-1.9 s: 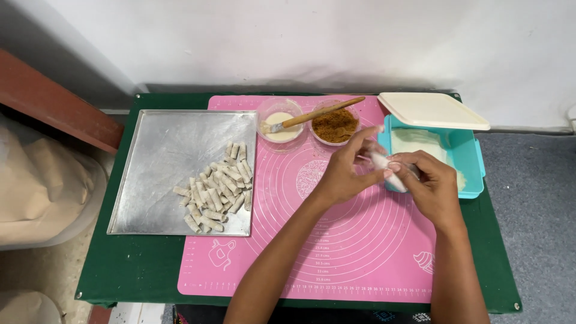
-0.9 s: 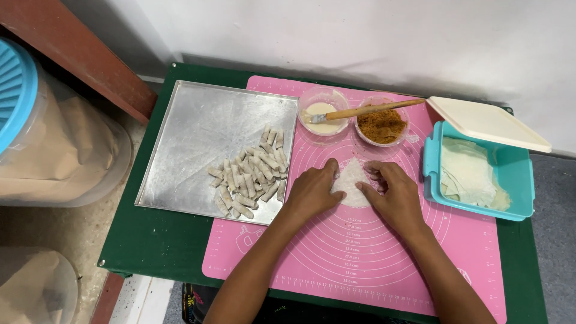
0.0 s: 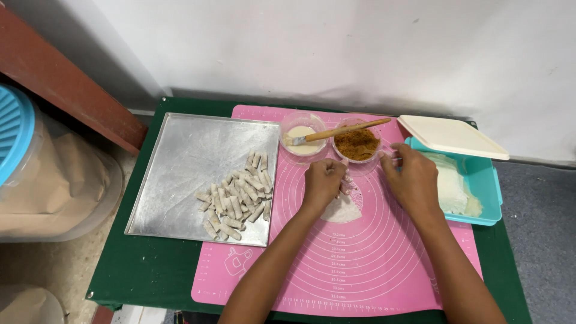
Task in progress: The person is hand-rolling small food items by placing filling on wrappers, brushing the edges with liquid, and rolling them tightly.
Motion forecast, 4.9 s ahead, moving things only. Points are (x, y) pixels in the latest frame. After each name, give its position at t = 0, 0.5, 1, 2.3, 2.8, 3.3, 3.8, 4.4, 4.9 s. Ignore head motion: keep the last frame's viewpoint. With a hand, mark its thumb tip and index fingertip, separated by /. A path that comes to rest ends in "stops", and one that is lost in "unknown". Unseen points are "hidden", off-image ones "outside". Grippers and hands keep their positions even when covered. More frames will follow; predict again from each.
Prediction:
small clear plastic spoon: (383, 151) (377, 146) (372, 154) (371, 155) (351, 200) (347, 202) (347, 204) (354, 201) (361, 197)
left hand: (346, 165)/(347, 175) (350, 163)/(349, 163) (349, 161)/(349, 163) (344, 171)/(346, 165) (325, 207)/(322, 193) (334, 213)/(327, 199) (335, 215)/(327, 202) (330, 213)/(325, 202) (325, 200)/(325, 201)
right hand: (382, 157)/(392, 149) (387, 151)/(390, 146) (384, 159)/(384, 153) (394, 160)/(395, 152) (369, 204)/(371, 197) (365, 208)/(369, 202) (364, 208)/(364, 207) (373, 207)/(376, 204) (383, 202)/(388, 192)

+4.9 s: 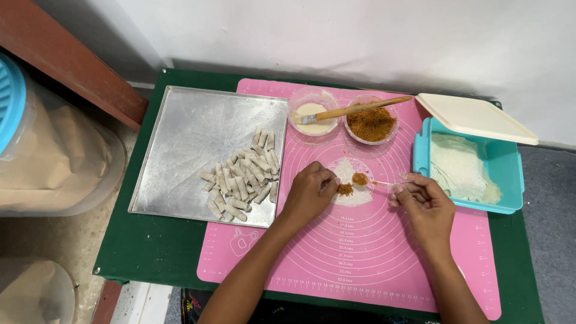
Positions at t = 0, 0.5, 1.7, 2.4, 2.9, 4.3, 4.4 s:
small clear plastic spoon: (374, 182) (404, 136) hidden hidden (390, 140) stops
wooden-handled pastry brush: (354, 109) (354, 109) (350, 115) (349, 141) (394, 158) (418, 178) (422, 179)
left hand: (335, 184)/(335, 185) (355, 169)/(360, 146) (309, 144)/(309, 135) (307, 142)/(307, 137) (307, 141)/(304, 130) (332, 172)/(331, 170) (332, 173)/(330, 172)
right hand: (398, 189)/(404, 178) (426, 147)/(430, 138) (365, 113)/(368, 112) (371, 153)/(373, 144) (418, 169)/(417, 160) (441, 179)/(438, 179) (446, 180)/(445, 180)

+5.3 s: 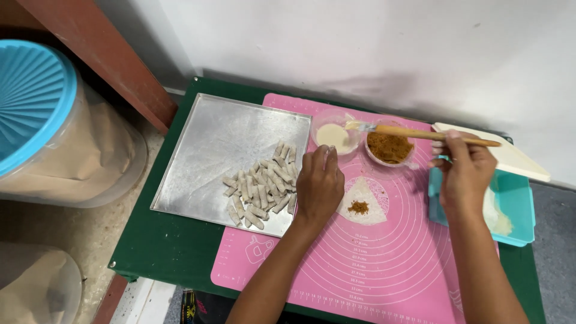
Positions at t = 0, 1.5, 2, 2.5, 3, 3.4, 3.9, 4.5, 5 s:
wooden-handled pastry brush: (423, 134) (373, 127) stops
left hand: (333, 166)/(333, 148) (338, 188)/(342, 183) (355, 213)/(353, 203) (357, 216)/(354, 203) (358, 216)/(354, 205) (359, 219)/(355, 205) (354, 223)/(351, 212) (354, 217)/(348, 219) (356, 213)/(352, 212)
right hand: (451, 133)/(445, 137) (346, 211)/(351, 212) (365, 216)/(368, 217) (374, 217)/(386, 216) (367, 215)/(372, 213) (367, 217)/(365, 215) (367, 216)/(369, 209) (364, 227)/(366, 214) (368, 211)/(368, 211)

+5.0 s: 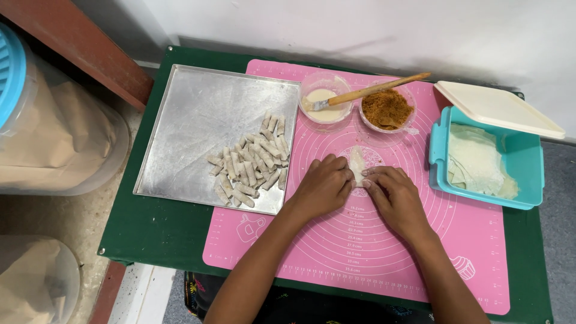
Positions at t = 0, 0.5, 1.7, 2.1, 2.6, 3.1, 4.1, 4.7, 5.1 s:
thin white pastry wrapper: (357, 171) (358, 170) (358, 166) (358, 165) (358, 164) (356, 165) (359, 163) (358, 163) (357, 158)
left hand: (351, 186)/(348, 185) (349, 185)/(348, 175) (351, 180)/(350, 178) (348, 176)/(347, 174) (352, 175)/(354, 172) (349, 179)/(349, 169) (353, 169)/(354, 163) (352, 167)/(350, 165) (350, 164)/(351, 161)
right hand: (364, 184)/(364, 184) (364, 182)/(372, 185) (363, 178)/(372, 175) (364, 177)/(364, 171) (367, 174)/(369, 170) (362, 177)/(363, 167) (362, 167)/(360, 158) (362, 167)/(363, 159) (363, 163)/(361, 159)

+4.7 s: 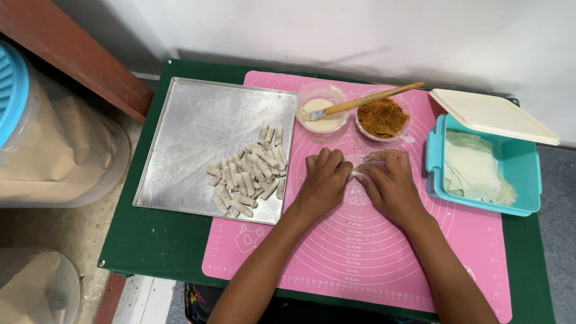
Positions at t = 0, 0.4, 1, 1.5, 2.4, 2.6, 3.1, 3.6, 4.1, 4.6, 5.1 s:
thin white pastry wrapper: (355, 171) (354, 167) (353, 159) (351, 159) (263, 193) (258, 199) stops
thin white pastry wrapper: hidden hidden hidden hidden hidden hidden hidden hidden (465, 177) (477, 167) (373, 163)
left hand: (348, 176)/(347, 173) (347, 172)/(347, 169) (340, 166)/(345, 158) (338, 169)/(344, 159) (257, 212)/(249, 207) (255, 212)/(252, 209) (266, 211)/(258, 209) (438, 187)/(445, 175) (458, 182)/(460, 175) (450, 180)/(451, 156) (372, 163)/(373, 164)
right hand: (359, 176)/(359, 168) (359, 171)/(358, 167) (361, 160)/(359, 156) (357, 165)/(357, 158) (264, 208)/(267, 193) (262, 208)/(264, 197) (327, 191)/(327, 187) (486, 175)/(484, 171) (476, 177)/(476, 176) (510, 164)/(503, 174) (384, 177)/(403, 149)

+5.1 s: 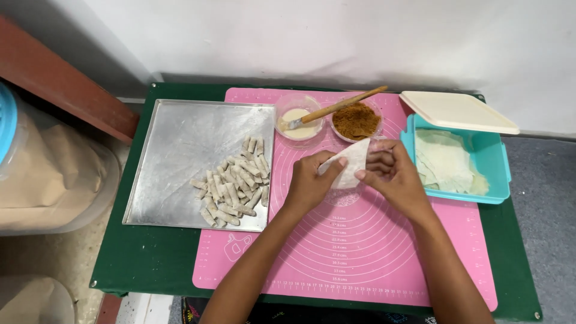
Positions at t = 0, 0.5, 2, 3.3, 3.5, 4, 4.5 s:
thin white pastry wrapper: (348, 164) (337, 184) (340, 191) stops
small clear plastic spoon: (376, 137) (376, 137) (378, 126) (370, 133) (367, 138) (351, 186) (348, 186)
left hand: (345, 163)/(347, 165) (330, 191)/(321, 194) (340, 151)/(343, 131) (336, 155)/(339, 129) (328, 155)/(333, 133) (333, 199)/(326, 183) (332, 196)/(326, 187)
right hand: (359, 176)/(374, 148) (343, 177)/(351, 161) (388, 132)/(391, 126) (388, 139)/(391, 132) (389, 146)/(391, 137) (371, 191)/(371, 184) (367, 188)/(369, 183)

